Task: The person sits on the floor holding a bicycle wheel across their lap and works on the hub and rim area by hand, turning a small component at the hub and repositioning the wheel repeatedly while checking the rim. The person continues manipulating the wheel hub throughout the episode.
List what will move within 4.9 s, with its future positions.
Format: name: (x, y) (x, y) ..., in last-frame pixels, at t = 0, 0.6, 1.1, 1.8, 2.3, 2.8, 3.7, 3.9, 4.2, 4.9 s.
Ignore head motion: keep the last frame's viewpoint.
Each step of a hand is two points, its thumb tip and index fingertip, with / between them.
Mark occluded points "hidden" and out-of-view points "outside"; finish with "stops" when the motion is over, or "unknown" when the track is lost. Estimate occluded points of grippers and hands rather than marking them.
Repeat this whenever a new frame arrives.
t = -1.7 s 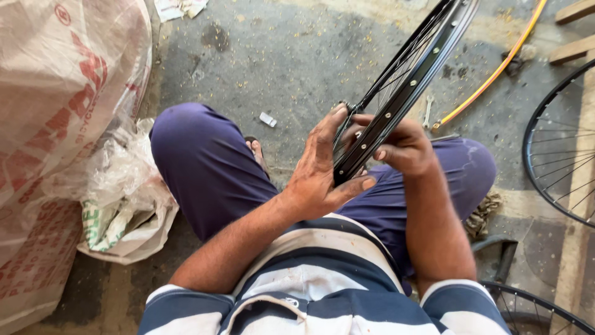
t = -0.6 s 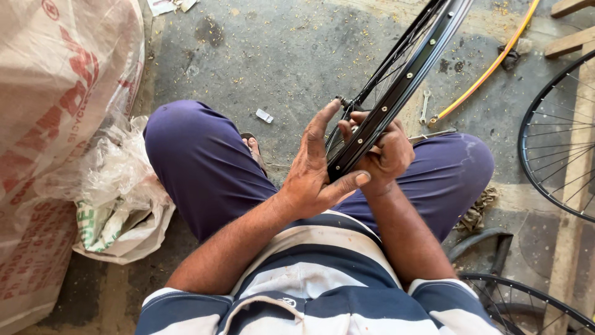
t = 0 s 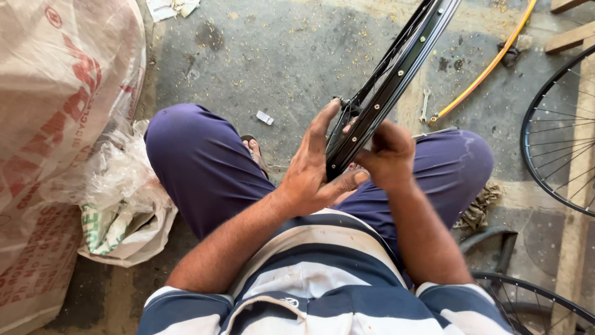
black spoked bicycle wheel: (383, 95) (378, 78) (379, 82) (371, 89) (374, 91) (368, 91) (375, 90) (372, 89) (376, 89) (383, 91)
left hand: (367, 178)/(331, 100) (348, 149)/(354, 113) (354, 160)/(321, 101) (356, 167)/(320, 99) (357, 168)/(322, 99) (353, 167)/(321, 100) (359, 169)/(324, 100) (357, 169)/(322, 99) (359, 172)/(325, 102) (363, 172)/(327, 103)
right hand: (353, 151)/(356, 122) (354, 118)/(355, 109) (340, 140)/(347, 108) (367, 131)/(369, 116) (371, 130)/(367, 120) (345, 134)/(362, 120) (347, 121)/(360, 100) (339, 146)/(335, 114) (352, 142)/(362, 124) (352, 124)/(374, 121)

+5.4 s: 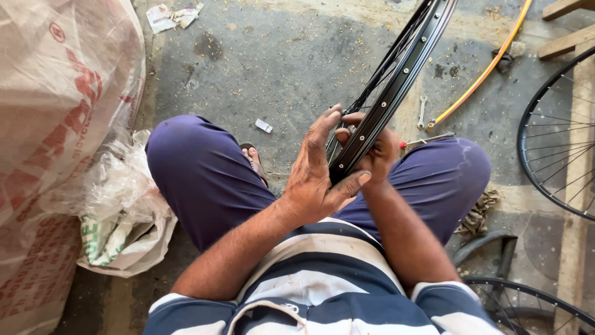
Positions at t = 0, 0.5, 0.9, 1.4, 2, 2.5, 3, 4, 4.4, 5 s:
black spoked bicycle wheel: (383, 98) (380, 97) (368, 101) (375, 85) (372, 85) (380, 99) (377, 105) (383, 97) (375, 94) (373, 96)
left hand: (365, 179)/(330, 114) (363, 179)/(328, 113) (378, 144)/(361, 65) (349, 161)/(350, 127) (344, 173)/(337, 133) (362, 193)/(323, 110) (367, 194)/(323, 111) (368, 189)/(327, 112) (362, 177)/(320, 108) (360, 180)/(322, 110)
right hand: (356, 132)/(357, 114) (338, 130)/(369, 140) (363, 138)/(366, 121) (350, 126)/(343, 118) (352, 131)/(341, 122) (346, 145)/(362, 138) (347, 152)/(333, 133) (339, 153)/(341, 128) (337, 136)/(332, 117) (364, 148)/(362, 125)

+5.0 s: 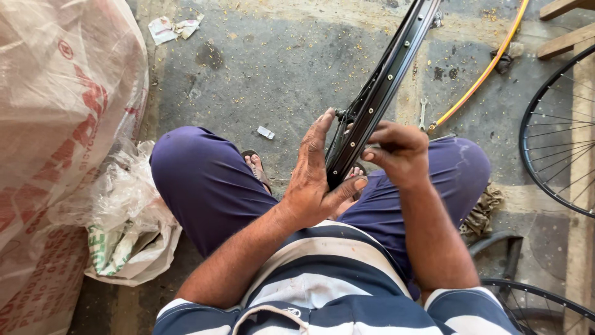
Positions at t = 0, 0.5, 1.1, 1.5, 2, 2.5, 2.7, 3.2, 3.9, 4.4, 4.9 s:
black spoked bicycle wheel: (374, 102) (370, 109) (368, 95) (359, 96) (370, 99) (378, 101) (382, 103) (381, 102) (380, 97) (389, 97) (380, 94)
left hand: (363, 185)/(324, 118) (372, 169)/(342, 90) (348, 160)/(345, 122) (344, 166)/(314, 111) (360, 174)/(316, 108) (366, 178)/(325, 111) (367, 179)/(326, 112) (367, 179)/(328, 113) (366, 179)/(325, 111) (373, 182)/(335, 113) (367, 177)/(331, 113)
right hand: (366, 153)/(363, 131) (345, 155)/(352, 134) (358, 120)/(349, 111) (324, 142)/(330, 120) (339, 145)/(339, 121) (354, 149)/(365, 132) (351, 128)/(358, 109) (362, 151)/(370, 126) (352, 129)/(367, 117) (370, 159)/(355, 132) (347, 131)/(347, 108)

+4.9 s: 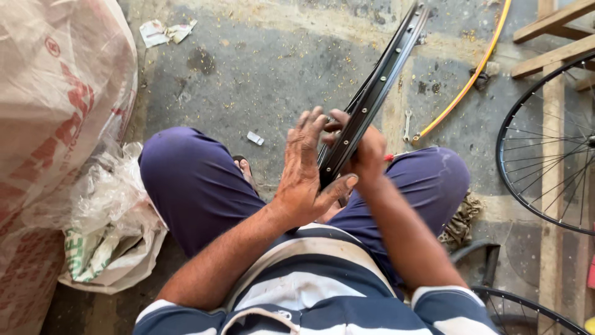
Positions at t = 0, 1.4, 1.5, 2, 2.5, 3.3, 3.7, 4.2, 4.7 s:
left hand: (355, 183)/(321, 121) (350, 173)/(318, 105) (347, 175)/(309, 105) (347, 180)/(308, 110) (350, 183)/(311, 111) (357, 194)/(318, 116) (360, 197)/(322, 119) (355, 193)/(315, 116) (357, 195)/(321, 118)
right hand: (336, 138)/(336, 117) (348, 129)/(340, 121) (355, 127)/(340, 123) (325, 150)/(322, 126) (341, 157)/(351, 142) (352, 163)/(351, 145) (331, 154)/(330, 143) (340, 156)/(354, 155) (342, 147)/(359, 128)

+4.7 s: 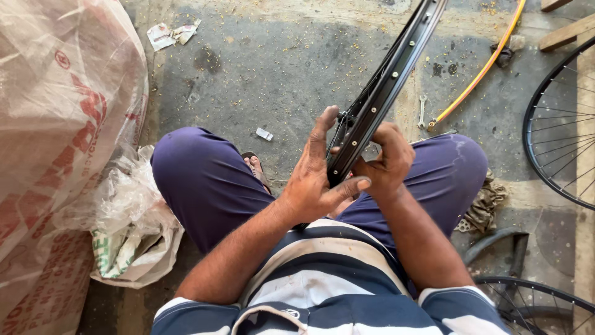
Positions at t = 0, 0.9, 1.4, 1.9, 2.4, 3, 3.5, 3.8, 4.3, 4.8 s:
black spoked bicycle wheel: (376, 102) (376, 103) (370, 101) (370, 91) (360, 91) (367, 94) (365, 98) (366, 101) (373, 100) (364, 97)
small metal spoke key: hidden hidden hidden hidden (338, 132) (351, 133) hidden hidden hidden hidden
left hand: (365, 188)/(324, 110) (362, 187)/(320, 111) (362, 184)/(325, 105) (349, 144)/(347, 101) (336, 157)/(331, 120) (346, 162)/(340, 125) (353, 168)/(315, 113) (355, 173)/(312, 106) stops
right hand: (348, 139)/(365, 118) (337, 137)/(357, 136) (360, 155)/(360, 140) (353, 120)/(359, 104) (326, 136)/(331, 110) (338, 136)/(346, 121) (351, 145)/(362, 125) (352, 142)/(361, 123) (346, 139)/(357, 121) (354, 138)/(359, 123)

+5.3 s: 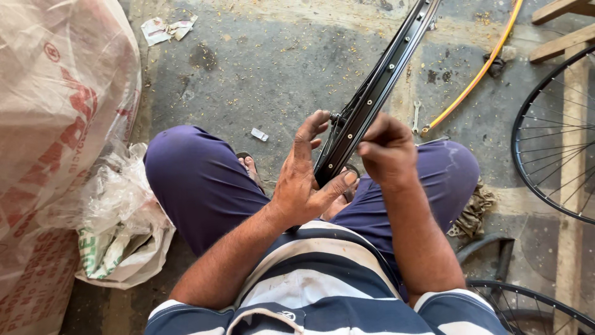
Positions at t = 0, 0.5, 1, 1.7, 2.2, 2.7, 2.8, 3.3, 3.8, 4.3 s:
black spoked bicycle wheel: (366, 104) (353, 107) (351, 108) (357, 95) (361, 95) (349, 113) (349, 108) (310, 73) (272, 108) (326, 77)
small metal spoke key: hidden hidden (354, 119) hidden hidden hidden hidden (406, 108) (397, 81) hidden
left hand: (352, 179)/(317, 113) (337, 173)/(307, 108) (340, 144)/(341, 94) (331, 169)/(326, 136) (330, 169)/(328, 138) (313, 158)/(309, 126) (303, 148)/(301, 118) (242, 107)/(218, 77) (185, 157)/(163, 137) (267, 115)/(249, 86)
right hand: (356, 149)/(365, 136) (335, 135)/(342, 119) (352, 131)/(357, 119) (327, 150)/(326, 130) (325, 141)/(322, 127) (327, 159)/(332, 139) (358, 159)/(364, 145) (390, 97)/(399, 91) (384, 80)/(397, 74) (418, 128)/(411, 128)

